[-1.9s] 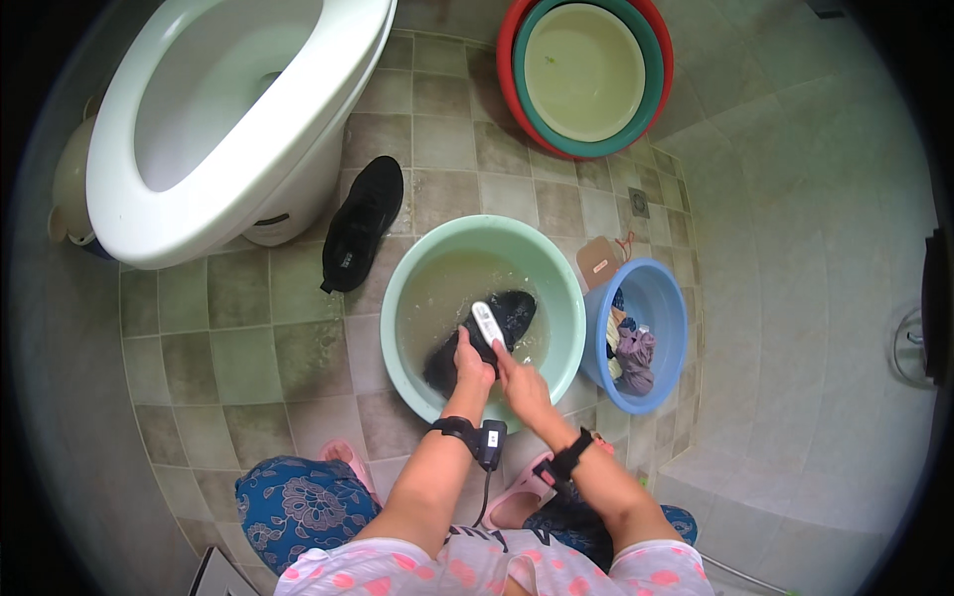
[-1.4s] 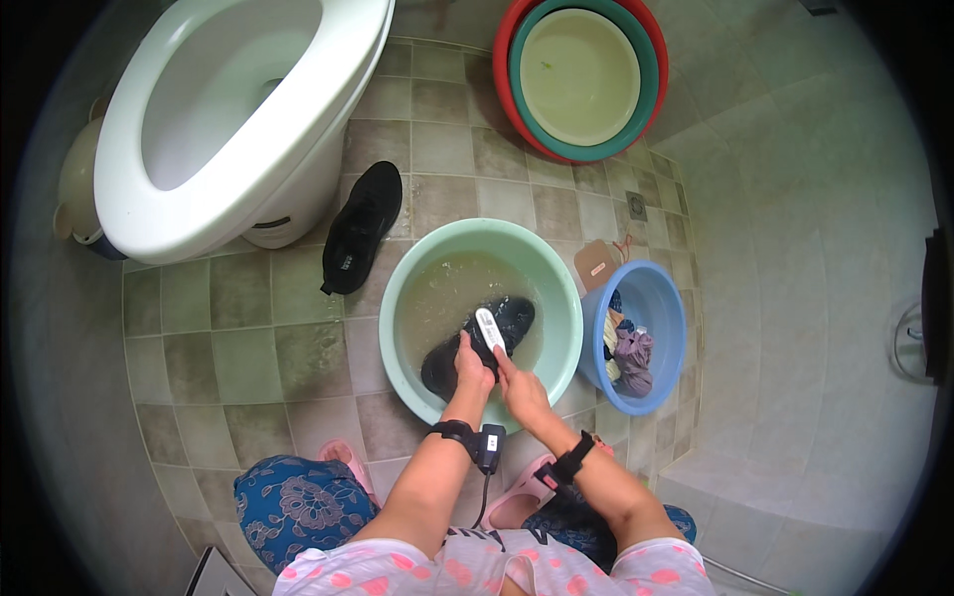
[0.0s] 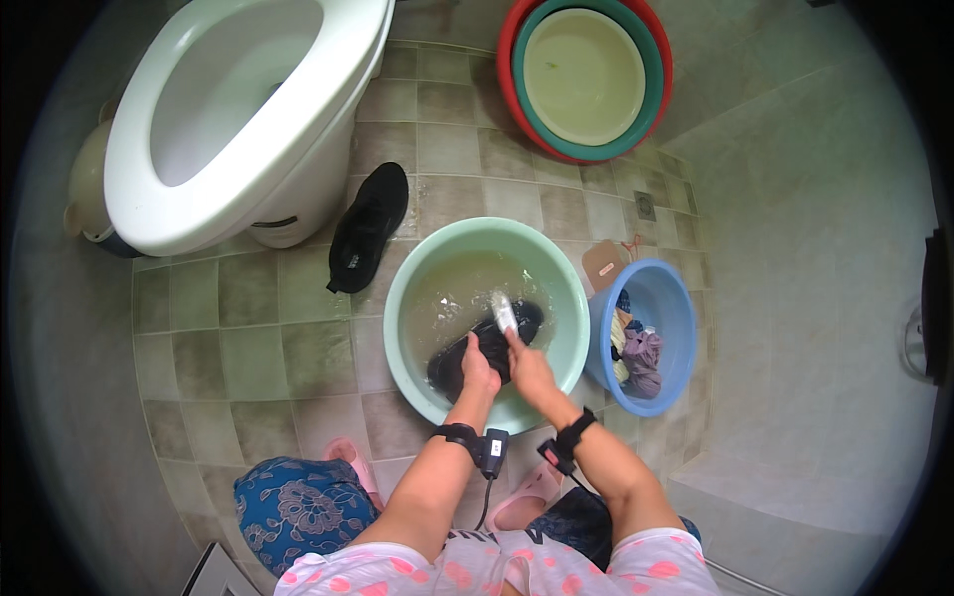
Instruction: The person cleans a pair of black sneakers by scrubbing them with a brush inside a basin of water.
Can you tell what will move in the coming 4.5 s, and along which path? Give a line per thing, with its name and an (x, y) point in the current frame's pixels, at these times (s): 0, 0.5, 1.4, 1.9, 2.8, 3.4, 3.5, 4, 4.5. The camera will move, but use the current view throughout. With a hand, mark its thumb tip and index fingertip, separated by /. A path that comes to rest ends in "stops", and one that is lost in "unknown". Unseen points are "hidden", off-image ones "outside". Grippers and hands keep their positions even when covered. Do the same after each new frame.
black sneaker: (483, 344) (486, 345) (490, 347) (491, 337) (496, 327) (497, 330) (504, 329) (472, 309) (467, 309)
white scrubbing brush: (505, 316) (510, 314) (528, 310) (521, 299) (493, 317) (496, 303) (506, 285) (519, 342) (484, 317)
left hand: (470, 332)/(490, 327) (474, 332)/(494, 329) (469, 328)/(496, 321) (489, 319)/(501, 315) (468, 317)/(487, 310) (468, 320)/(487, 310) (473, 320)/(491, 310) (444, 297)/(465, 291) (444, 304)/(466, 294)
right hand: (513, 352)/(510, 329) (514, 348)/(512, 324) (531, 339)/(529, 318) (528, 337)/(528, 312) (508, 357)/(504, 328) (508, 341)/(505, 314) (512, 317)/(511, 293) (502, 362)/(512, 354) (499, 353)/(492, 328)

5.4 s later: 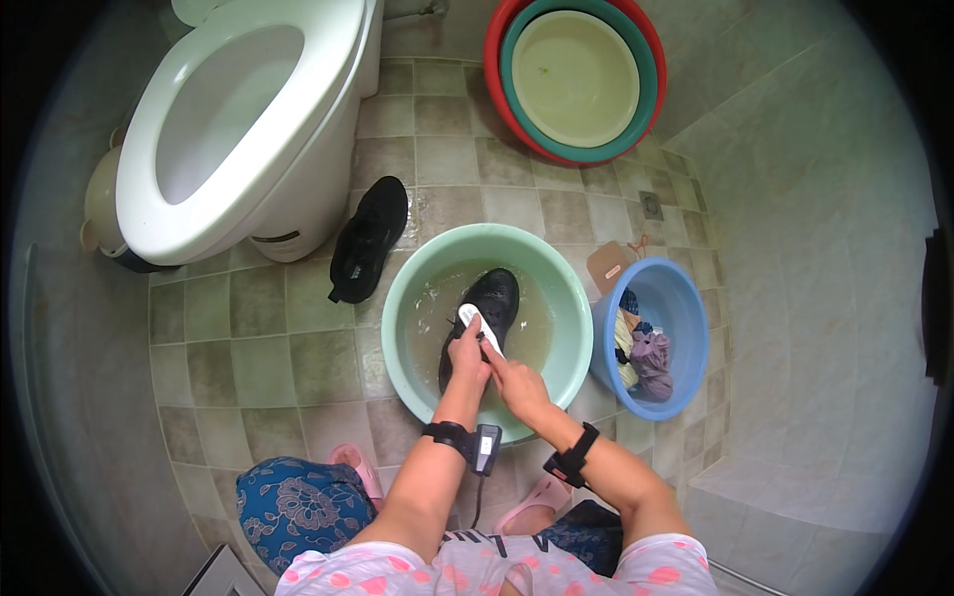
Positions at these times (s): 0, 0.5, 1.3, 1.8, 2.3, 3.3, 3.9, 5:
black sneaker: (479, 328) (495, 333) (500, 333) (502, 320) (497, 319) (496, 327) (499, 325) (475, 319)
white scrubbing brush: (481, 331) (497, 305) (517, 289) (535, 324) (498, 323) (504, 330) (500, 306) (489, 308)
right hand: (493, 368)/(485, 341) (521, 344)/(518, 325) (530, 337)/(534, 315) (529, 356)/(541, 344) (522, 375)/(513, 348) (523, 382)/(516, 354) (518, 353)/(512, 325) (507, 356)/(501, 327)

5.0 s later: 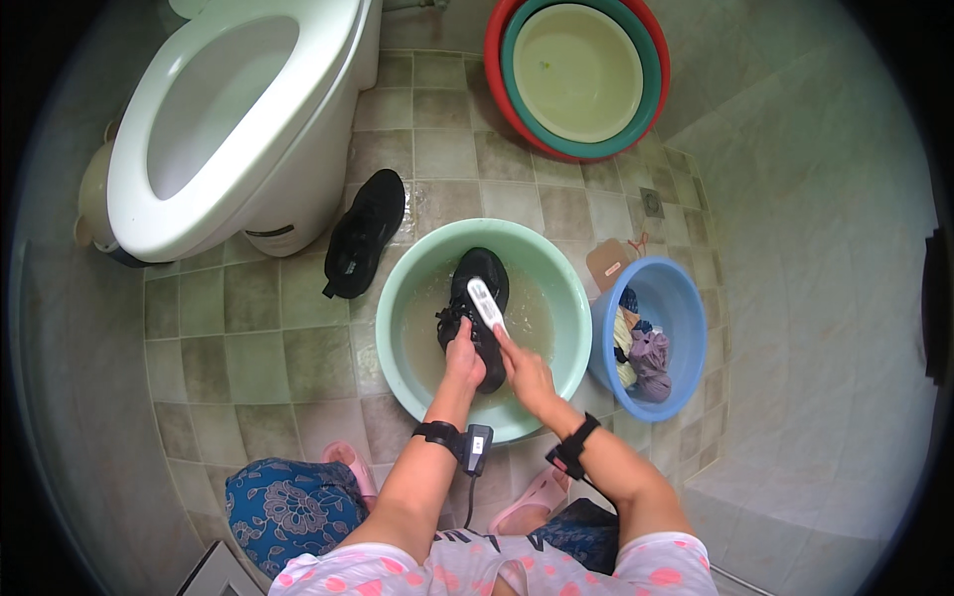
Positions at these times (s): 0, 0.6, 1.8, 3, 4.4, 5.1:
black sneaker: (474, 317) (486, 323) (473, 324) (492, 330) (500, 336) (494, 317)
white scrubbing brush: (487, 307) (502, 293) (529, 312) (446, 279) (521, 333) (546, 314)
left hand: (464, 318)/(479, 314) (476, 320)/(489, 322) (472, 322)/(470, 333) (468, 275)/(475, 283) (497, 342)/(484, 375) (463, 301)/(482, 307)
right hand: (505, 355)/(499, 326) (513, 341)/(508, 315) (529, 329)/(519, 328) (512, 334)/(508, 350) (508, 359)/(506, 363) (545, 345)/(557, 329)

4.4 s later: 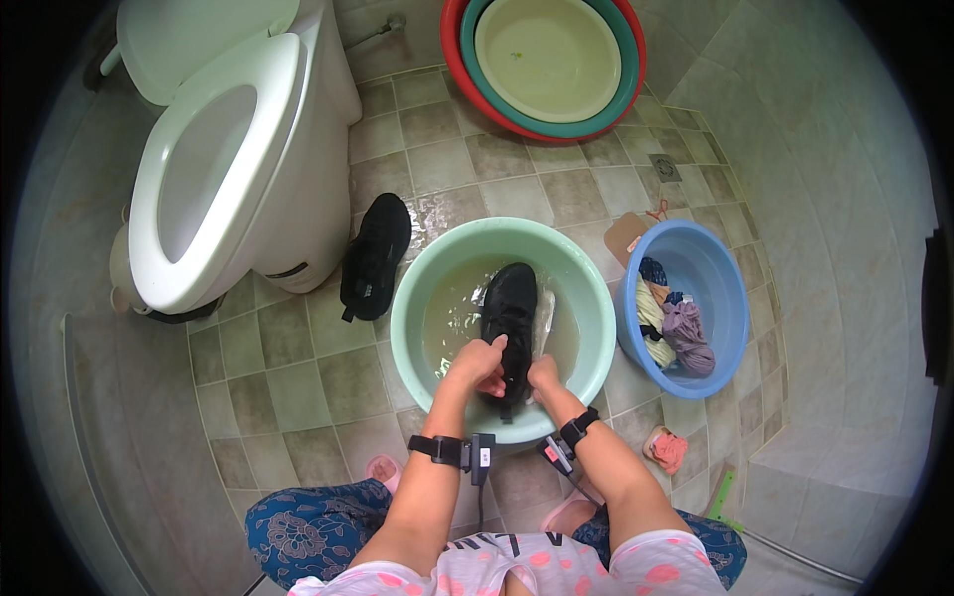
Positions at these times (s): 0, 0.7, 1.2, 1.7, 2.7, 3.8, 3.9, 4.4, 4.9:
black sneaker: (508, 332) (502, 314) (496, 333) (495, 336) (473, 343) (476, 340) (477, 341) (480, 343) (472, 346)
white scrubbing brush: (543, 325) (555, 301) (518, 324) (511, 298) (516, 290) (516, 285) (515, 287) (509, 288) (504, 289)
left hand: (505, 339)/(499, 375) (468, 304)/(489, 306) (473, 304)/(499, 302) (498, 310)/(508, 305) (494, 308)/(500, 311) (490, 308)/(502, 310) (489, 309)/(501, 311) (489, 314)/(505, 314) (482, 314)/(500, 314)
right hand: (533, 354)/(533, 358) (560, 332)/(569, 313) (539, 367)/(533, 339) (526, 340)/(519, 315) (527, 334)/(522, 308) (529, 320)/(522, 300) stops

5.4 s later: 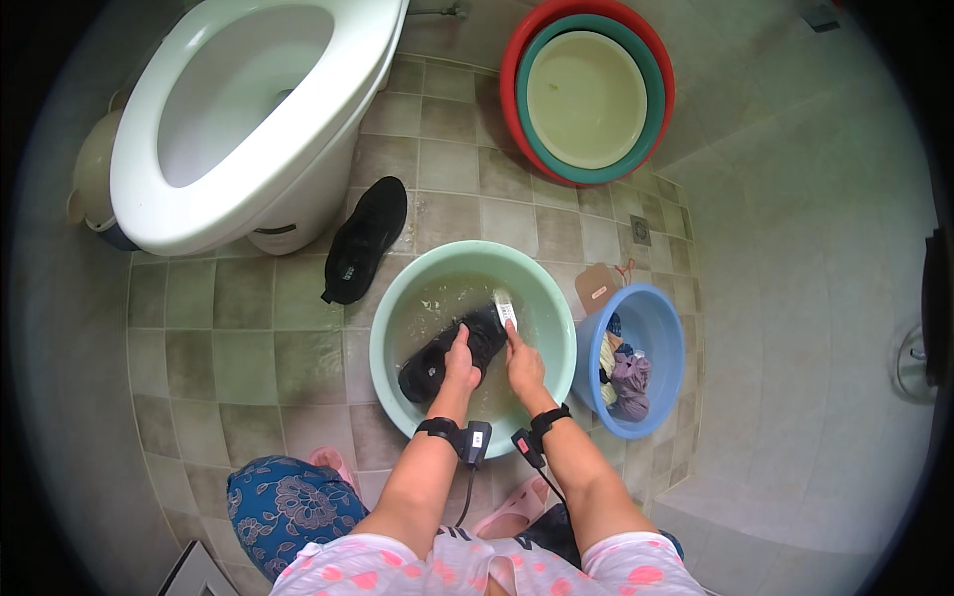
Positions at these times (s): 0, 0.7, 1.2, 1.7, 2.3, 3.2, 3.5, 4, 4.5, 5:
white scrubbing brush: (505, 313) (492, 348) (496, 353) (491, 358) (488, 350) (488, 350) (496, 307) (494, 308) (498, 310) (505, 318)
right hand: (506, 347)/(504, 326) (491, 381)/(493, 356) (494, 386)/(498, 362) (489, 392)/(492, 368) (488, 382)/(493, 358) (493, 379)/(494, 353) (497, 346)/(495, 319) (499, 345)/(493, 318) (505, 350)/(498, 322) (512, 359)/(505, 328)

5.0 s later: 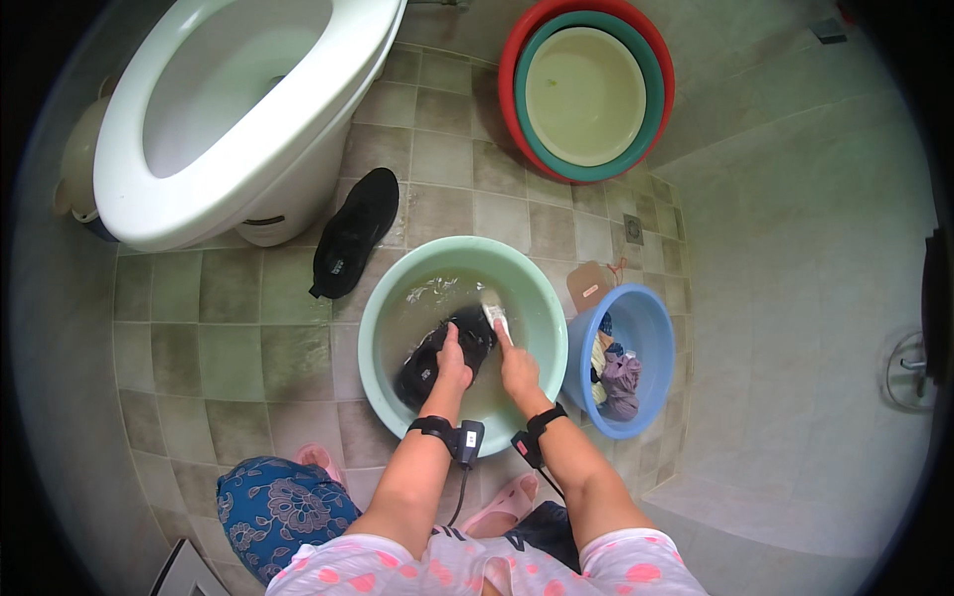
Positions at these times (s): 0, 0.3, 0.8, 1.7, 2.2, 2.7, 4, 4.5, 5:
black sneaker: (444, 356) (437, 351) (440, 353) (443, 352) (441, 352) (449, 356) (451, 335) (446, 338) (443, 339)
white scrubbing brush: (496, 314) (474, 349) (477, 352) (486, 317) (482, 313) (493, 313) (494, 360) (479, 324) (466, 330)
left hand: (449, 322)/(460, 330) (441, 320)/(455, 330) (445, 322)/(460, 329) (445, 319)/(460, 325) (448, 320)/(461, 329) (451, 321)/(464, 330) (436, 311)/(447, 312) (449, 319)/(455, 317) (441, 306)/(454, 307)
right hand: (502, 356)/(497, 325) (484, 382)/(485, 353) (483, 387)/(483, 357) (484, 355)/(483, 327) (486, 354)/(483, 326) (492, 349)/(490, 319) (474, 371)/(499, 359) (487, 355)/(501, 325) (472, 364)/(484, 337)

